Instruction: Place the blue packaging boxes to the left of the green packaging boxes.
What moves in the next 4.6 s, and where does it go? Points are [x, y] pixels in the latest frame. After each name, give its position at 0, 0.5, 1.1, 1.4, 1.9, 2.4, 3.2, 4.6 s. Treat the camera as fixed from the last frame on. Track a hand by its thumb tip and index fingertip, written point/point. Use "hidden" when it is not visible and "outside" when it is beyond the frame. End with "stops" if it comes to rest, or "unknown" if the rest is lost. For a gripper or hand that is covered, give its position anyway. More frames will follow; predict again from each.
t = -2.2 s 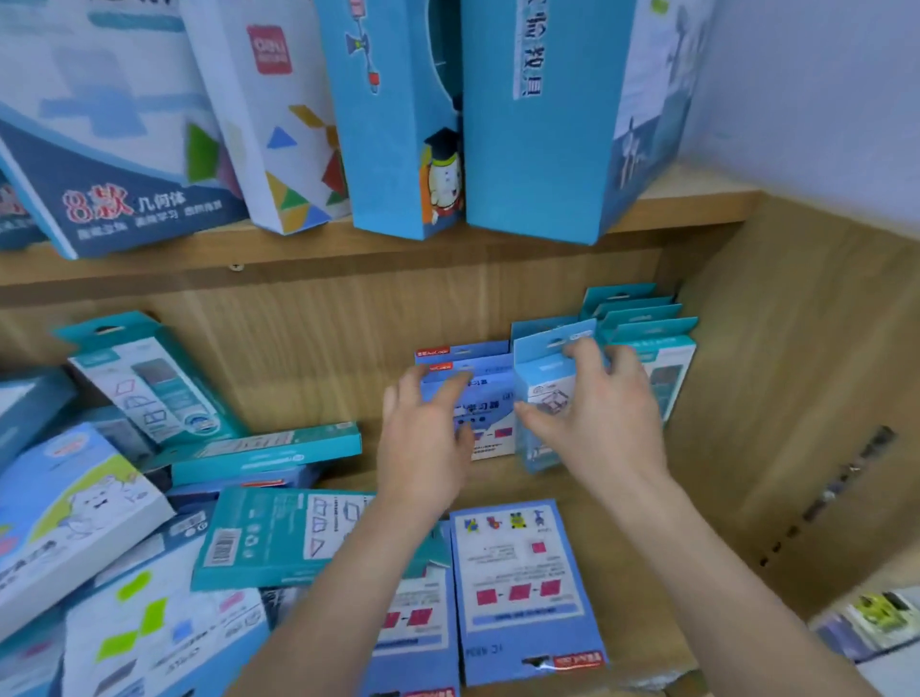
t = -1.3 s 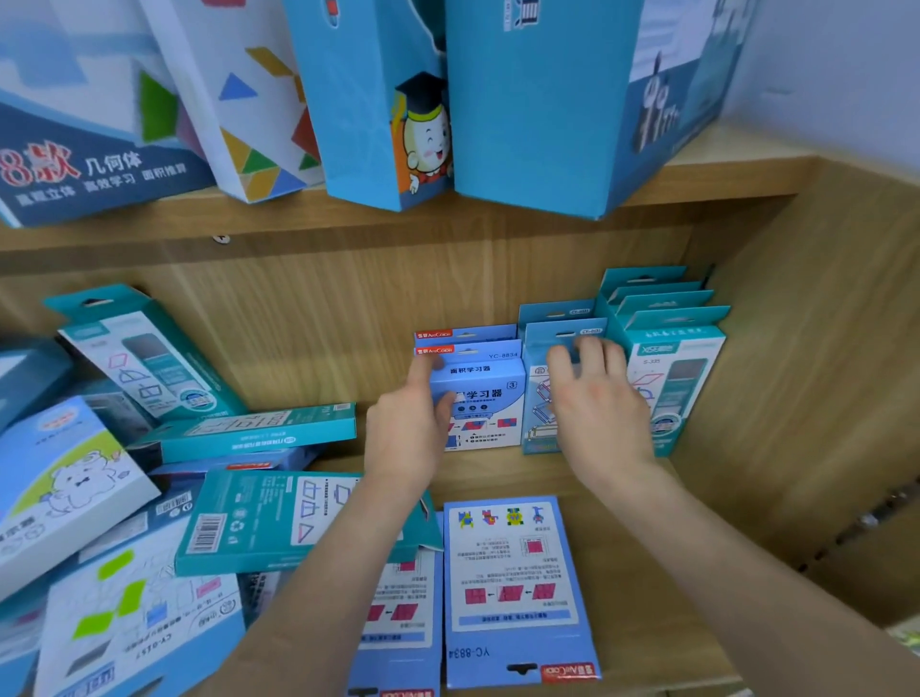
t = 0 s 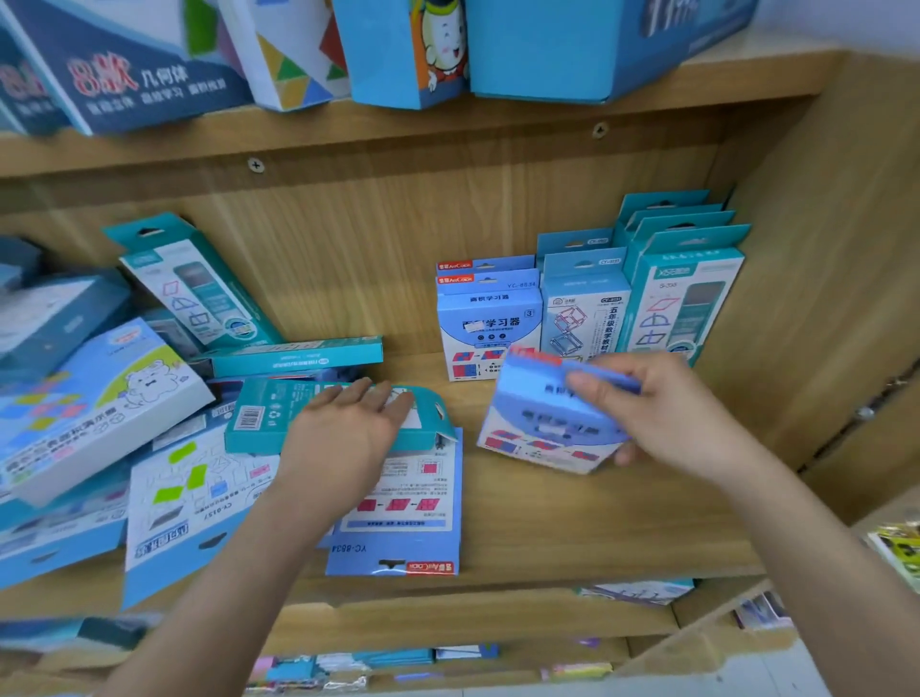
blue area-learning box with red label: [553, 414] [615, 365] [629, 360] [590, 374] [484, 342] [494, 342] stops
green shape kit box: [331, 417] [460, 437] [606, 483] [602, 486] [602, 486] [602, 486] [597, 480] [667, 379]
left hand: [376, 450]/[404, 394] [469, 476]/[524, 448] [659, 511]/[646, 468] [564, 390]/[540, 331] [460, 342]/[438, 328] [469, 339]/[444, 340] [562, 524]/[573, 431] [652, 301]/[667, 325]
right hand: [566, 380]/[559, 394] [650, 290]/[652, 326] [649, 298]/[673, 324] [598, 317]/[623, 331] [584, 343]/[578, 302] [565, 346]/[559, 288] [599, 528]/[597, 414] [743, 312]/[742, 297]

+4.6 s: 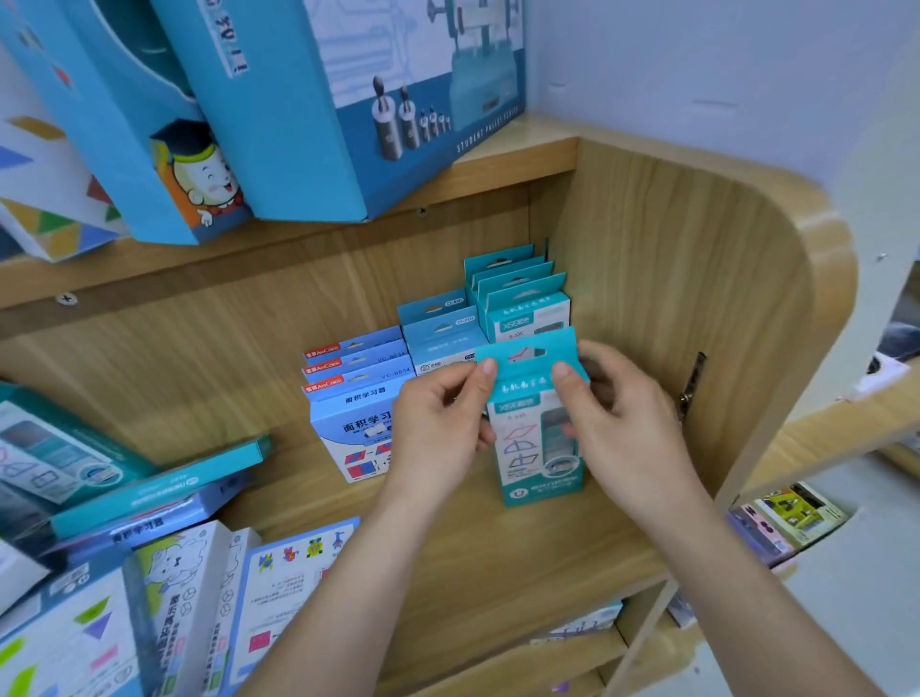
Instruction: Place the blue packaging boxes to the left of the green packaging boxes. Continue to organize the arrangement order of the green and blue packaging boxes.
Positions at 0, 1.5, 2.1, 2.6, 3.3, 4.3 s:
green shape kit box: [535, 420] [536, 365] [546, 363] [510, 381] stops
left hand: [489, 361]/[509, 379] [519, 353]/[516, 299] [505, 364]/[491, 321] [277, 580]/[296, 562] outside outside
right hand: [557, 361]/[555, 346] [537, 375]/[543, 303] [549, 387]/[547, 326] [430, 476]/[403, 435] [167, 635]/[94, 609] outside

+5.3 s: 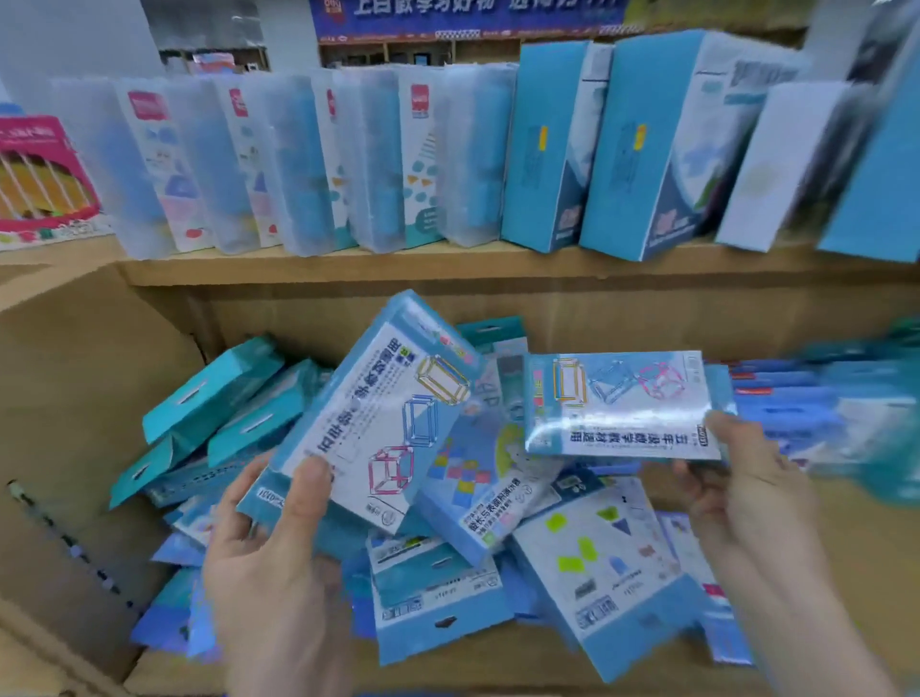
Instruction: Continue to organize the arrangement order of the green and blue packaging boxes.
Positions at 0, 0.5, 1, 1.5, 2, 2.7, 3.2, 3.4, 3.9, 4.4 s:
light blue geometry kit box: [377, 420] [605, 442] [802, 503] [786, 478] [793, 478] [812, 481] outside [917, 466] [901, 464] [906, 461]
light blue geometry kit box: [625, 407] [872, 483] outside outside outside [891, 442] [893, 388] stops
left hand: [309, 465]/[276, 449] [608, 450]/[543, 427] [869, 487]/[829, 442] [813, 474]/[804, 437] [818, 498]/[816, 445] [824, 498]/[843, 450] outside outside [895, 483]/[901, 412] [849, 487]/[860, 455]
right hand: [706, 415]/[707, 418] outside outside outside outside [918, 449]/[918, 377] outside outside outside outside

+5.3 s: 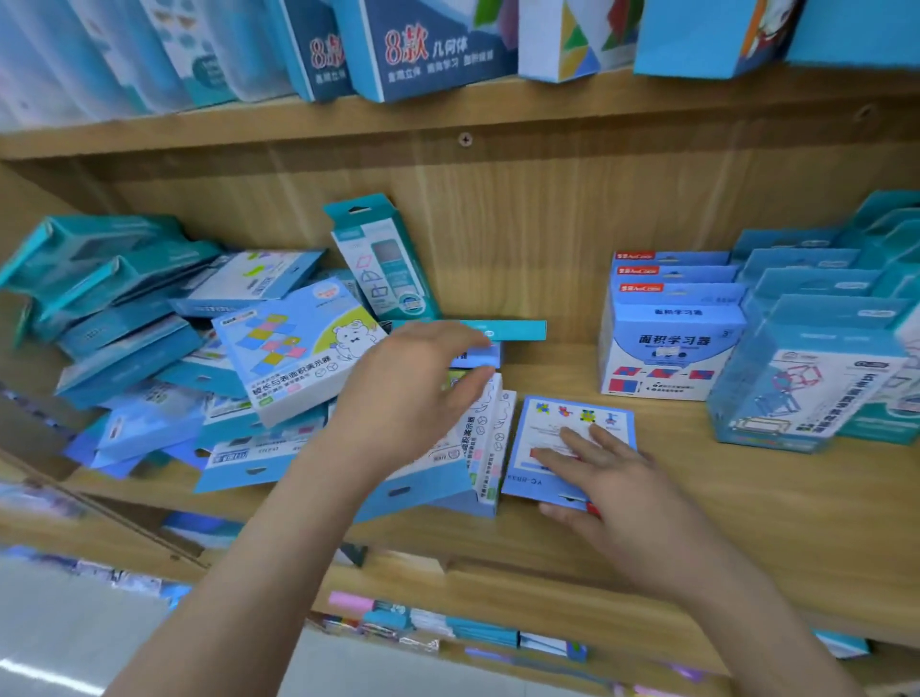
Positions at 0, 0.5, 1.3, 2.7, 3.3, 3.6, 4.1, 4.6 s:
green shape kit box: [474, 331] [535, 274] [563, 335] outside outside outside outside outside
left hand: [488, 364]/[484, 337] [520, 286]/[520, 265] [499, 368]/[484, 337] [771, 414]/[830, 333] [752, 418]/[830, 334] [772, 397]/[824, 333] [652, 331]/[686, 298] [506, 355]/[479, 336]
right hand: [536, 496]/[528, 434] [579, 547]/[568, 441] [645, 352]/[703, 303] outside outside outside [880, 308]/[880, 250] [583, 349]/[573, 313]

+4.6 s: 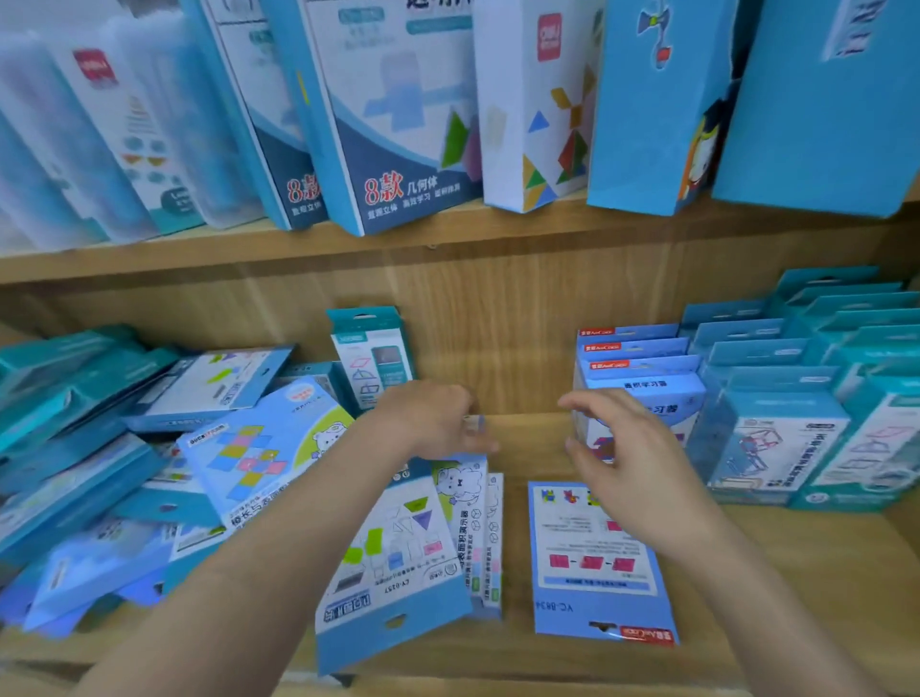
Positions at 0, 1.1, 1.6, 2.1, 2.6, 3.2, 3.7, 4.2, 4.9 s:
blue area-learning box with red label: [597, 560] [597, 560] [591, 557] [590, 557] [605, 522] [616, 488] [649, 455] [651, 456] [664, 457]
blue area-learning box with red label: [467, 431] [531, 372] [629, 409] [659, 436] [651, 392] stops
left hand: [490, 442]/[460, 423] [511, 330]/[519, 337] [626, 349]/[607, 357] [671, 387]/[660, 369] [616, 454]/[612, 426] [597, 489]/[580, 465] [626, 462]/[601, 424] [636, 470]/[605, 445] [388, 425]/[407, 401]
right hand: [567, 437]/[552, 402] [701, 406]/[670, 358] [618, 604]/[612, 514] [618, 636]/[596, 520] [655, 533]/[636, 507] [813, 462]/[805, 427] [750, 502]/[751, 435] [750, 499]/[745, 427] [601, 428]/[585, 375]

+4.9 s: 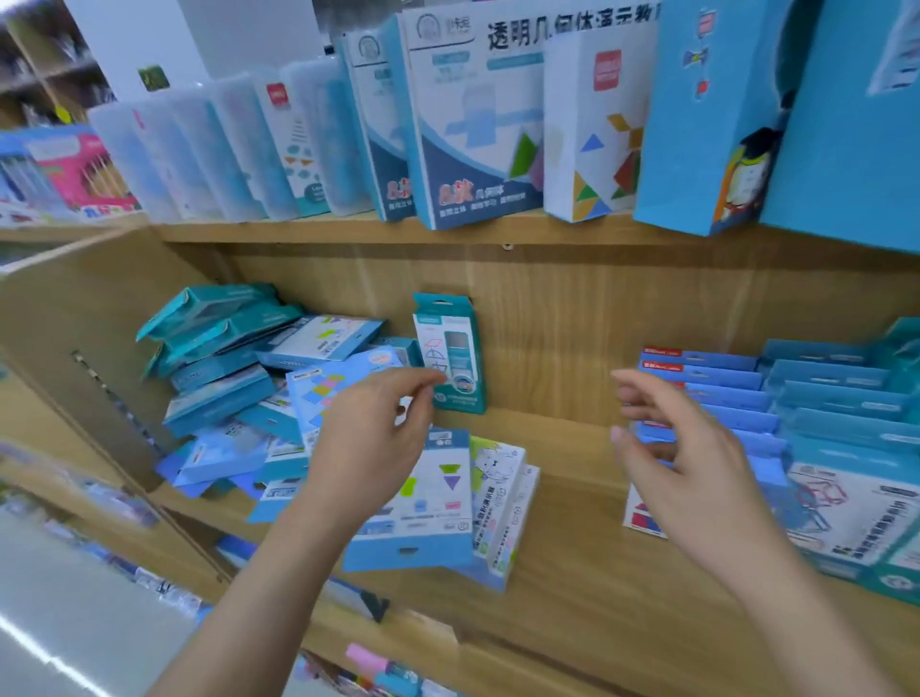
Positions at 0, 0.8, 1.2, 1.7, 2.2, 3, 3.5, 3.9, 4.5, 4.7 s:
blue box with bear and colored squares: [342, 388] [360, 398] [374, 379] [510, 346] [565, 377] [541, 384] stops
green shape kit box: [450, 352] [450, 352] [450, 352] [450, 352] [450, 352] [446, 350] [455, 362] [454, 336] [663, 506] [803, 587]
left hand: [424, 385]/[445, 369] [304, 388]/[297, 359] [314, 353]/[298, 325] [484, 332]/[478, 311] [527, 356]/[521, 339] [430, 324]/[417, 290] [430, 324]/[428, 323] [403, 307]/[401, 311] [607, 446]/[605, 381] [764, 555]/[788, 518]
right hand: [613, 430]/[604, 376] [387, 368]/[381, 370] [431, 363]/[420, 342] [614, 368]/[618, 319] [631, 385]/[624, 346] [507, 363]/[509, 325] [455, 329]/[462, 318] [458, 295]/[443, 309] [746, 395]/[712, 438] outside/[887, 511]

